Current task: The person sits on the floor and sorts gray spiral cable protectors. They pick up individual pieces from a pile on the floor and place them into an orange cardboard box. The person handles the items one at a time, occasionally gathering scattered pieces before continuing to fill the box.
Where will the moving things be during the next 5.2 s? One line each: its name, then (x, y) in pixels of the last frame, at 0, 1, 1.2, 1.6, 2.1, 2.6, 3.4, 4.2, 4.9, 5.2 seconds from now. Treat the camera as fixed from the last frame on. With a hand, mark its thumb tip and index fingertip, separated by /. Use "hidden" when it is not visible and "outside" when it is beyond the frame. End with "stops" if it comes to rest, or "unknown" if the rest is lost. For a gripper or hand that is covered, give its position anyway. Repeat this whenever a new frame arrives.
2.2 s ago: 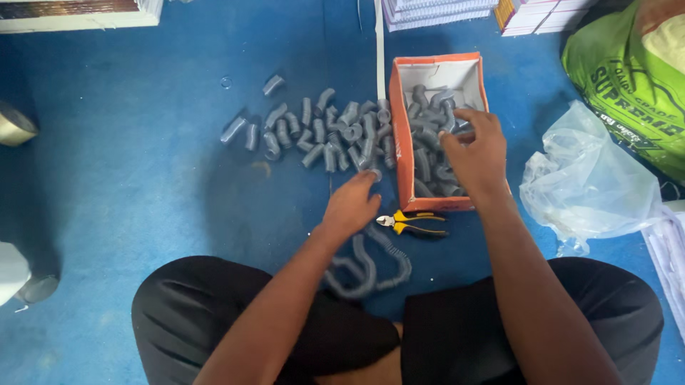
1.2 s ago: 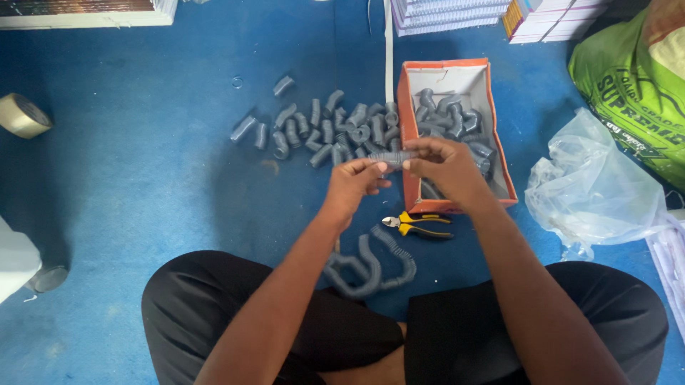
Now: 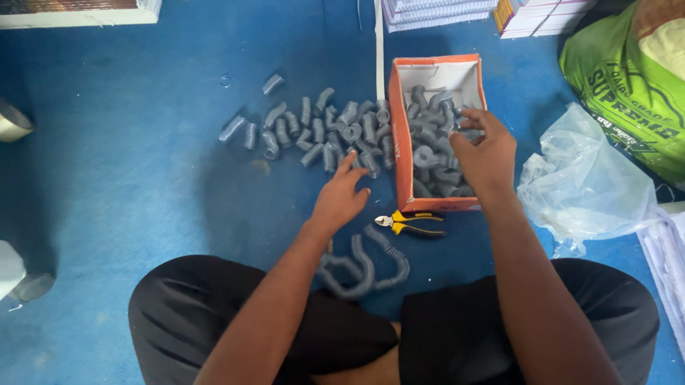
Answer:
gray spiral cable protector: (369, 163) (381, 171) (386, 155) (414, 139) hidden hidden hidden hidden hidden hidden
gray spiral cable protector: (330, 158) (330, 158) (330, 158) (330, 158) (328, 153) (329, 154) (352, 162) (438, 122) hidden hidden
left hand: (367, 192)/(366, 169) (374, 176)/(380, 172) (371, 161)/(381, 157) (373, 156)/(382, 152) (329, 164)/(327, 155) (336, 178)/(337, 162) (356, 166)/(359, 161) (357, 172)/(353, 152) (370, 203)/(357, 166) (370, 196)/(353, 160)
right hand: (454, 134)/(464, 110) (418, 157)/(419, 140) (407, 171)/(407, 135) (411, 154)/(420, 131) (451, 130)/(469, 106) (435, 137)/(446, 112) (401, 155)/(412, 129) (454, 119)/(455, 122) (451, 127)/(460, 113) (448, 128)/(455, 112)

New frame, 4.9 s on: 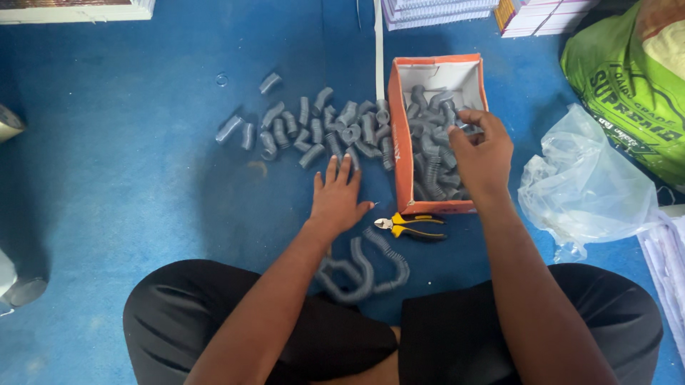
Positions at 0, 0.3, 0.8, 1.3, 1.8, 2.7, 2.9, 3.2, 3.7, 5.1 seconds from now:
gray spiral cable protector: (353, 159) (353, 156) (371, 146) (415, 137) hidden hidden hidden hidden hidden hidden
gray spiral cable protector: (334, 145) (334, 145) (334, 145) (334, 145) (334, 145) (334, 148) (337, 150) (365, 141) (410, 142) hidden
left hand: (370, 207)/(357, 169) (370, 200)/(353, 163) (370, 165)/(367, 145) (365, 163)/(376, 150) (341, 175)/(340, 161) (355, 187)/(334, 156) (355, 179)/(335, 152) (366, 166)/(356, 141) (384, 178)/(392, 151) (310, 163)/(308, 157)
right hand: (452, 131)/(462, 116) (449, 131)/(456, 116) (414, 157)/(420, 126) (413, 151)/(428, 129) (443, 131)/(463, 118) (439, 136)/(449, 125) (437, 140)/(445, 128) (415, 155)/(427, 126) (409, 156)/(421, 133) (438, 135)/(457, 117)

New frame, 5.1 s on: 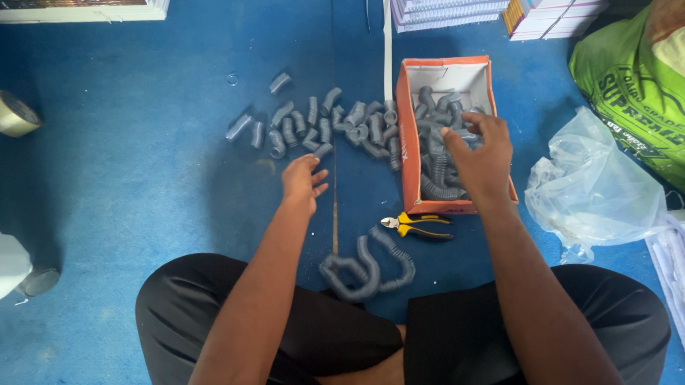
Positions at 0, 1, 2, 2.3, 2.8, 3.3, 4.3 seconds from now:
gray spiral cable protector: (320, 153) (394, 157) hidden hidden hidden hidden hidden
gray spiral cable protector: (395, 154) (395, 154) (395, 154) (395, 154) (393, 151) (402, 141) hidden
left hand: (316, 161)/(314, 155) (363, 154)/(380, 151) (381, 193)/(380, 169) (382, 208)/(390, 175) (389, 196)/(385, 163) (381, 160)/(387, 143) (368, 179)/(366, 152)
right hand: (445, 134)/(463, 116) (394, 171)/(397, 148) (448, 129)/(468, 111) (448, 127)/(466, 109) (447, 129)/(460, 111) (422, 156)/(433, 116) (458, 133)/(476, 113)

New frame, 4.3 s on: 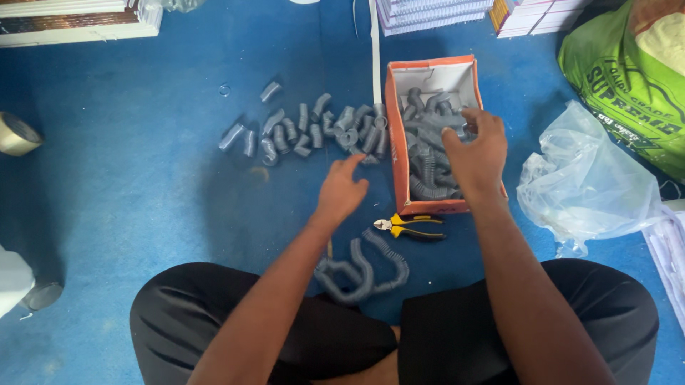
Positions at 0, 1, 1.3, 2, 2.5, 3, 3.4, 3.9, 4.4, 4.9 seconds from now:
gray spiral cable protector: (368, 159) (352, 157) (353, 160) (408, 141) hidden hidden hidden hidden hidden hidden
gray spiral cable protector: (347, 137) (347, 137) (347, 137) (347, 137) (347, 137) (347, 137) (350, 139) (356, 142) (405, 140) (446, 112)
left hand: (363, 182)/(360, 155) (375, 187)/(352, 167) (364, 186)/(348, 166) (402, 191)/(401, 154) (368, 174)/(367, 152) (352, 174)/(343, 145) (364, 181)/(358, 153) (369, 169)/(363, 152) (369, 145)/(393, 145) (351, 140)/(360, 131)
right hand: (448, 133)/(464, 113) (443, 132)/(459, 110) (439, 135)/(453, 111) (408, 140)/(409, 129) (455, 116)/(478, 106) (452, 122)/(474, 104) (448, 123)/(470, 102) (430, 132)/(444, 112) (402, 159)/(414, 121) (439, 124)/(460, 111)

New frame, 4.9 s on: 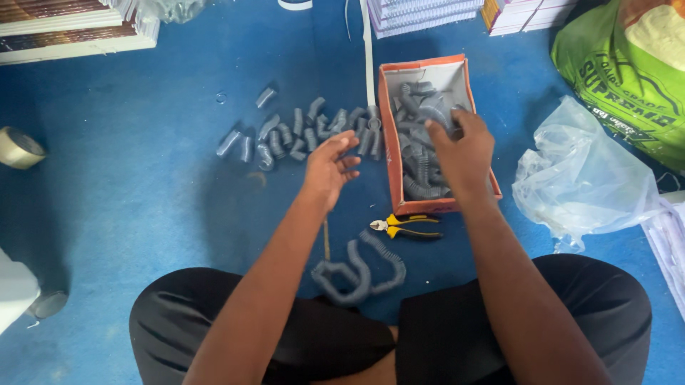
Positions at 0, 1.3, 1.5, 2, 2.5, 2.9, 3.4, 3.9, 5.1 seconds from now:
gray spiral cable protector: (365, 142) (363, 142) (364, 142) (407, 126) (439, 118) hidden hidden hidden hidden
gray spiral cable protector: (376, 143) (376, 143) (376, 143) (376, 143) (376, 143) (376, 143) (373, 145) (373, 143) (422, 117)
left hand: (343, 142)/(352, 133) (377, 153)/(377, 145) (362, 148)/(371, 143) (369, 135)/(392, 129) (355, 134)/(364, 124) (343, 150)/(345, 148) (361, 152)/(363, 149) (363, 151)/(363, 145) (386, 124)/(411, 123)
right hand: (429, 124)/(450, 111) (428, 127)/(445, 107) (429, 127)/(445, 107) (410, 151)/(424, 106) (426, 131)/(445, 107) (435, 129)/(454, 96) (430, 132)/(447, 99) (408, 165)/(409, 151) (413, 144)/(432, 103)

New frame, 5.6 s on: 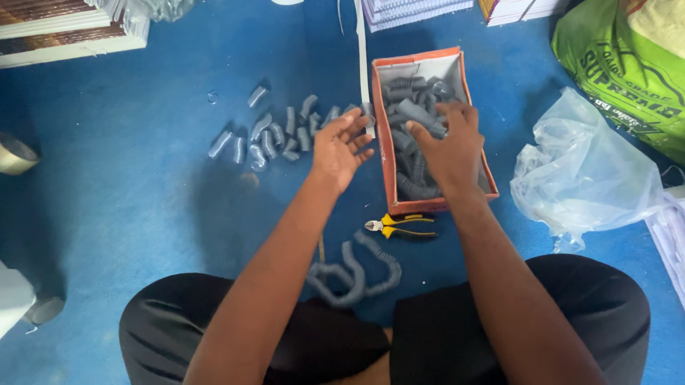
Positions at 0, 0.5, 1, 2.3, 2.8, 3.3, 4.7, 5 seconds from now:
gray spiral cable protector: (368, 121) (366, 124) (362, 127) (428, 125) hidden hidden hidden hidden
gray spiral cable protector: hidden hidden hidden (331, 140) (331, 140) (329, 143) (372, 135) (393, 137)
left hand: (347, 120)/(359, 110) (368, 146)/(371, 128) (369, 166)/(366, 145) (397, 132)/(412, 121) (322, 136)/(324, 130) (335, 173)/(335, 154) (355, 133)/(360, 137) (368, 132)/(376, 130)
right hand: (411, 129)/(436, 110) (418, 125)/(431, 112) (416, 125)/(428, 114) (414, 131)/(426, 115) (429, 127)/(464, 82) (427, 129)/(460, 86) (391, 157)/(404, 111) (395, 152)/(400, 126)

